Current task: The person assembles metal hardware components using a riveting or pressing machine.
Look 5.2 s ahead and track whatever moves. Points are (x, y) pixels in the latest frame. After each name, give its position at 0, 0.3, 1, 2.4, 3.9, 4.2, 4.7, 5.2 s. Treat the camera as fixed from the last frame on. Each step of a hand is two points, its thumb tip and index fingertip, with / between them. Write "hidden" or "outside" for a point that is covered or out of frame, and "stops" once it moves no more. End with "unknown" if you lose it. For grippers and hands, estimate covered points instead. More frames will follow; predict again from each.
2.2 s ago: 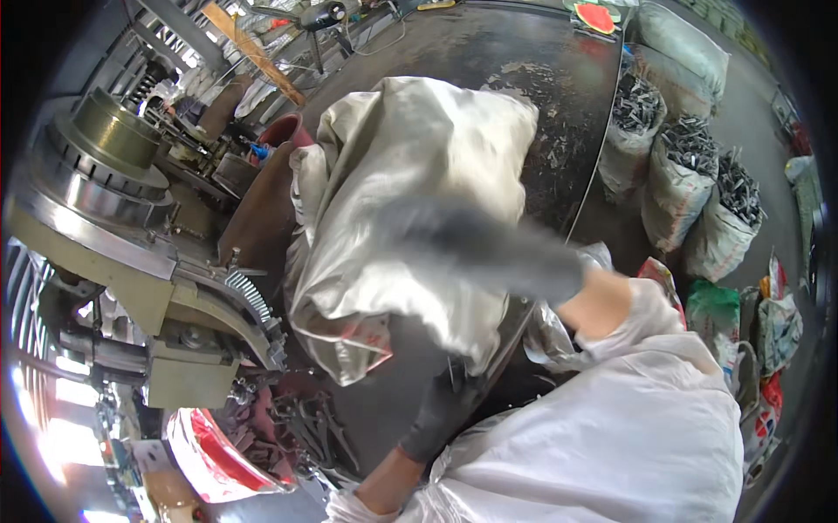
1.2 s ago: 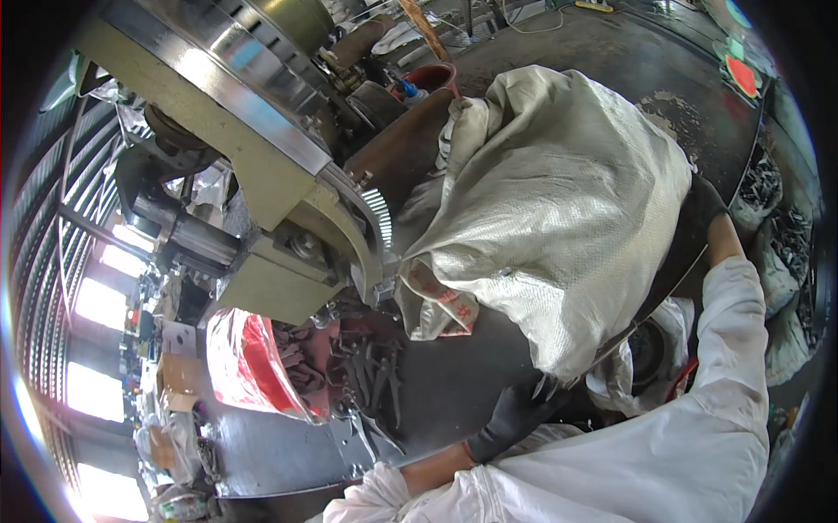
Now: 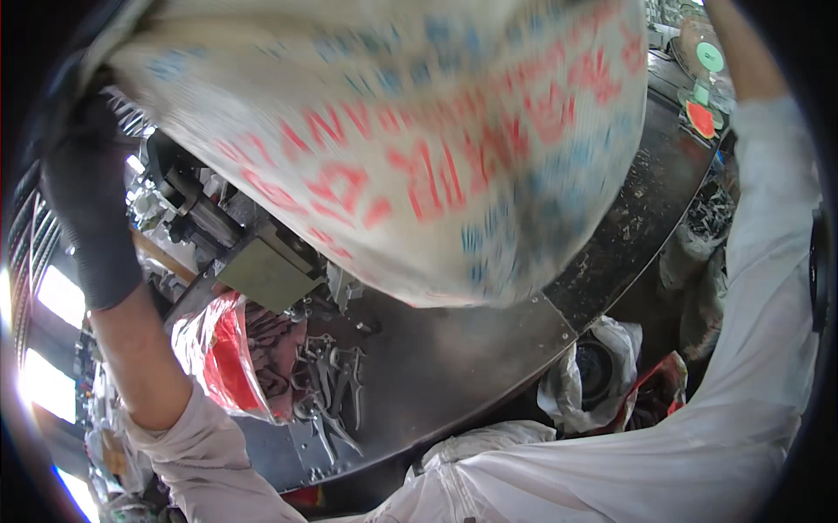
white woven sack: (419, 144) (471, 247) (459, 243) (488, 212) (718, 405) hidden hidden hidden
flat steel plier handle: hidden hidden hidden hidden (477, 355) (441, 356) (382, 355) (329, 352)
steel plier handle with round head: hidden hidden hidden hidden hidden (406, 320) (406, 320) (381, 303)
left hand: (111, 112)/(98, 77) outside (384, 65)/(388, 35) (528, 223)/(519, 202) (472, 372)/(476, 358) (468, 370)/(477, 356) (434, 381)/(439, 373) (348, 361)/(350, 360)

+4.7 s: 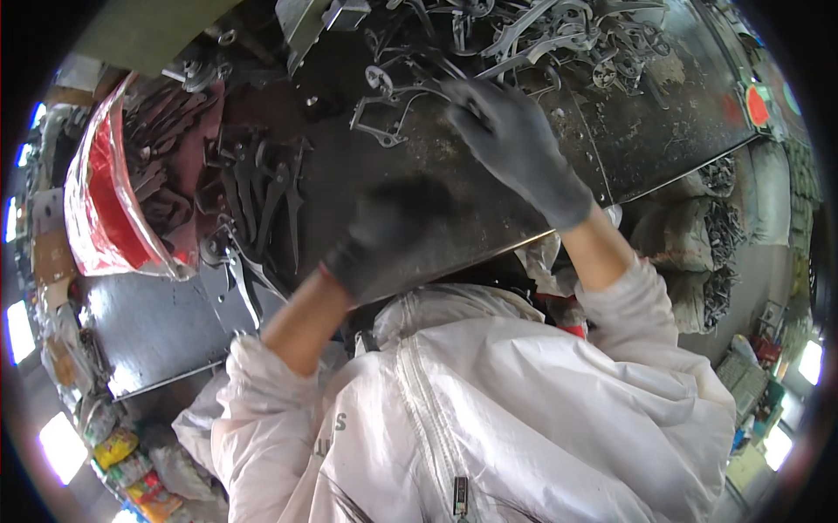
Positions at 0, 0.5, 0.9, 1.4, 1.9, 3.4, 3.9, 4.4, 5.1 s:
flat steel plier handle: (354, 161) (247, 157) (256, 113) (262, 95) (282, 119) (265, 199) stops
steel plier handle with round head: (406, 88) (369, 59) (317, 74) (314, 82) (318, 90) hidden hidden hidden (255, 204)
flat steel plier handle: hidden hidden hidden hidden hidden (261, 127) (262, 110) (279, 100) (278, 131)
steel plier handle with round head: hidden hidden hidden hidden hidden hidden (373, 56) (326, 58) (326, 91)
steel plier handle with bracket: hidden hidden hidden hidden hidden (341, 84) (308, 146) stops
left hand: (425, 209)/(434, 197) (279, 170)/(282, 167) (264, 130)/(286, 127) (287, 123)/(301, 109) (257, 67)/(259, 59) (272, 141)/(286, 137) (266, 133)/(278, 126) (284, 119)/(289, 110) (183, 197)/(180, 192)
right hand: (453, 121)/(452, 101) (422, 117)/(423, 93) (358, 84)/(355, 72) (317, 91)/(319, 80) (336, 103)/(332, 93) (425, 79)/(382, 61) (353, 63)/(365, 35) (335, 65)/(330, 59) (331, 99)/(331, 93)

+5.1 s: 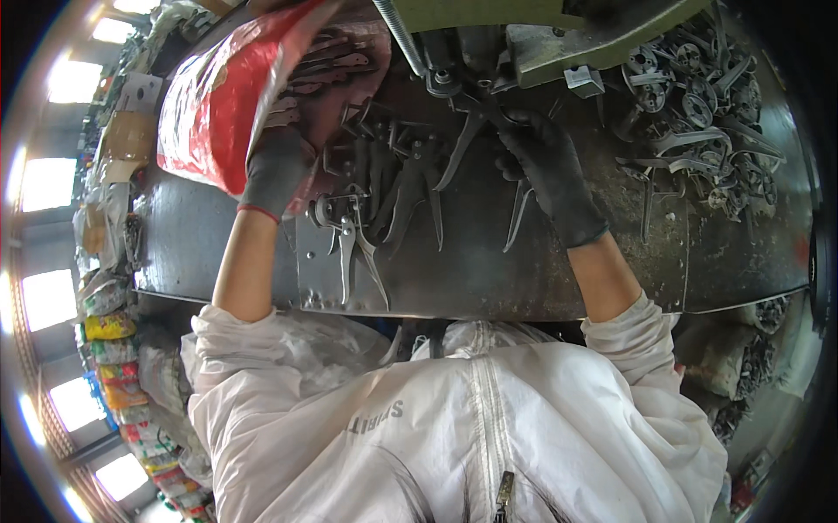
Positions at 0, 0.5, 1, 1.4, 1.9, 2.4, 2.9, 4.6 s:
flat steel plier handle: (465, 141) (488, 152) (467, 161) (450, 168) (428, 177) (428, 177) (428, 177) hidden
steel plier handle with round head: (498, 118) (506, 131) hidden hidden hidden (393, 184) (393, 184) hidden
flat steel plier handle: hidden (300, 155) (518, 129) (435, 120) (465, 99) (462, 139) (473, 138) hidden
steel plier handle with round head: hidden hidden hidden (538, 133) (507, 113) (499, 120) (503, 121) hidden
left hand: (310, 146)/(308, 140) (302, 119)/(294, 116) (504, 170)/(504, 151) (436, 150)/(435, 131) (457, 124)/(461, 112) (398, 86)/(396, 71) (359, 64)/(359, 57) (465, 185)/(479, 176)
right hand: (506, 130)/(503, 122) (507, 133)/(504, 136) (513, 147)/(514, 128) (545, 172)/(564, 140) (514, 123)/(508, 109) (503, 129)/(503, 122) (505, 136)/(502, 119) (580, 109)/(582, 82)

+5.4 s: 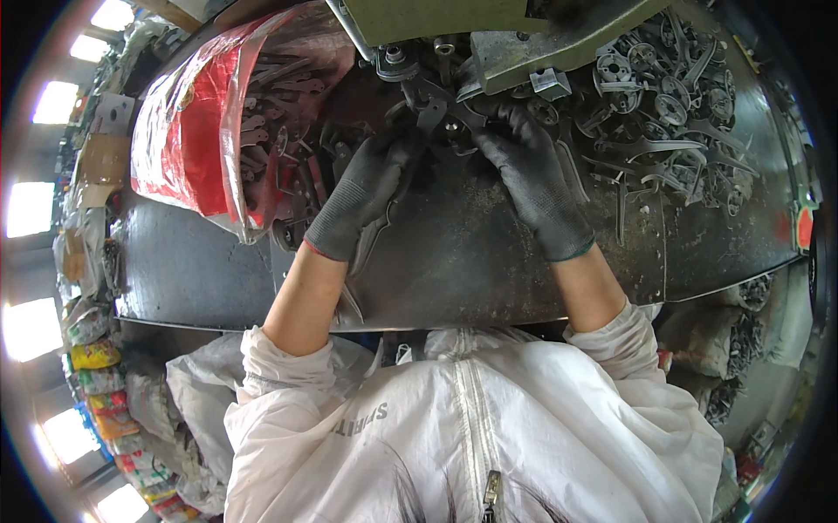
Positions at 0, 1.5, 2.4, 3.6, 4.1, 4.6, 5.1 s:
flat steel plier handle: (427, 120) (449, 138) hidden hidden hidden hidden hidden
steel plier handle with round head: (467, 118) (484, 128) hidden hidden hidden hidden hidden
flat steel plier handle: hidden hidden (429, 148) (433, 117) (433, 144) (459, 156) (417, 142)
steel plier handle with round head: hidden hidden hidden (467, 119) (472, 117) (478, 131) (456, 133)
left hand: (413, 140)/(424, 136) (377, 63)/(376, 56) (437, 183)/(437, 170) (423, 149)/(432, 130) (308, 76)/(313, 70) (311, 86)/(311, 75) (301, 62)/(292, 55)
right hand: (476, 136)/(472, 118) (484, 146)/(477, 125) (487, 112)/(474, 98) (467, 127)/(463, 120) (468, 123)/(464, 121) (476, 143)/(471, 142) (477, 170)/(478, 142)

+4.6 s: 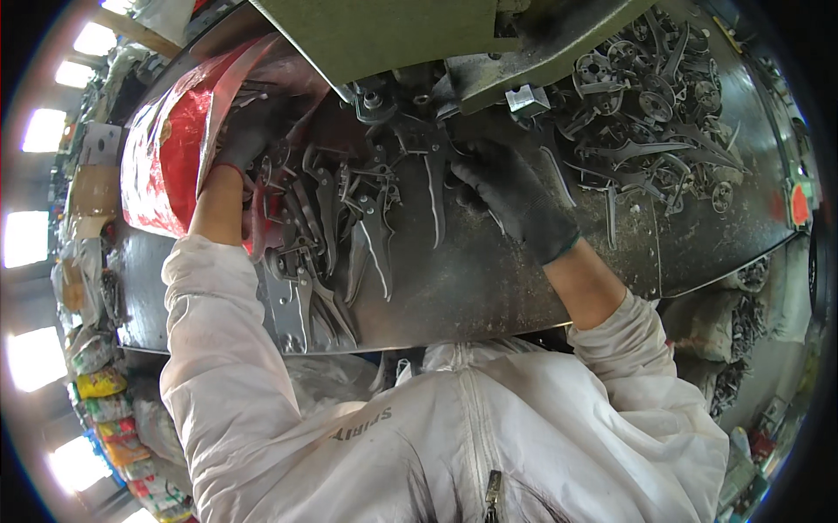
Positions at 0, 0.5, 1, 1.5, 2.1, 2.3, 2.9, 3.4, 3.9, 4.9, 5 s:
flat steel plier handle: (435, 177) (391, 168) hidden hidden hidden hidden hidden hidden hidden hidden hidden
steel plier handle with round head: (452, 149) (429, 154) hidden hidden hidden hidden hidden hidden hidden hidden hidden
flat steel plier handle: hidden (257, 85) (495, 191) (385, 153) (405, 140) (405, 139) (417, 165) (411, 161) (429, 178) hidden hidden
steel plier handle with round head: hidden hidden hidden (613, 203) (465, 121) (447, 139) (448, 142) (438, 141) (459, 154) hidden hidden
flat steel plier handle: hidden hidden hidden hidden hidden hidden hidden hidden (258, 122) (401, 160) (406, 151)
steel plier handle with round head: hidden hidden hidden hidden hidden hidden hidden hidden hidden (509, 116) (466, 118)
left hand: (284, 116)/(284, 104) (269, 96)/(261, 89) (474, 224)/(474, 188) (391, 177)/(381, 161) (395, 160)/(395, 145) (398, 159)/(400, 143) (352, 133)/(358, 120) (272, 103)/(271, 96) (254, 164)/(273, 137) (379, 187)/(402, 182) (397, 176)/(412, 174)
right hand: (450, 162)/(446, 160) (454, 190)/(453, 161) (613, 182)/(635, 161) (632, 207)/(637, 201) (481, 135)/(475, 119) (459, 141)/(453, 133) (451, 148)/(448, 145) (451, 149)/(448, 140) (454, 168)/(451, 159) (536, 146)/(527, 118) (480, 131)/(474, 118)

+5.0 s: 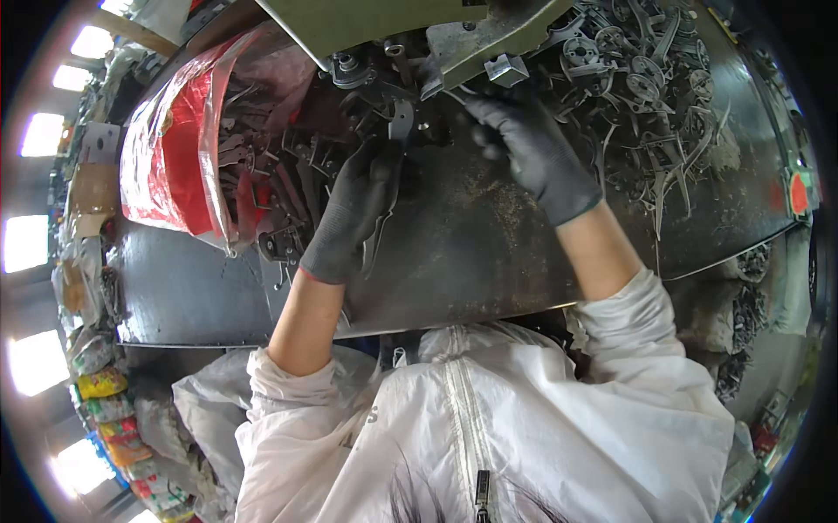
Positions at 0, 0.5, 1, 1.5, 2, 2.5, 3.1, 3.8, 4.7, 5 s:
flat steel plier handle: (399, 128) (397, 116) (402, 150) (423, 156) (394, 142) hidden hidden hidden hidden hidden
steel plier handle with round head: (458, 95) (436, 112) (435, 124) (445, 135) (429, 132) hidden hidden hidden hidden hidden
flat steel plier handle: hidden hidden hidden hidden (355, 159) (383, 143) (413, 116) (403, 149) hidden hidden
steel plier handle with round head: hidden hidden hidden hidden hidden (526, 82) (450, 118) (438, 122) hidden hidden
flat steel plier handle: hidden hidden hidden hidden hidden hidden hidden hidden (419, 152) (384, 141)
left hand: (390, 152)/(406, 152) (396, 139)/(405, 137) (256, 136)/(255, 123) (244, 150)/(250, 128) (353, 186)/(349, 152) (376, 165)/(373, 159) (396, 138)/(399, 128) (241, 133)/(237, 127) (430, 199)/(433, 169) (402, 166)/(398, 161)
right hand: (472, 107)/(466, 97) (439, 122)/(436, 113) (445, 138)/(444, 126) (447, 149)/(444, 137) (433, 161)/(433, 133) (523, 116)/(521, 83) (457, 135)/(452, 119) (443, 146)/(440, 123) (446, 104)/(444, 88) (431, 56)/(430, 51)

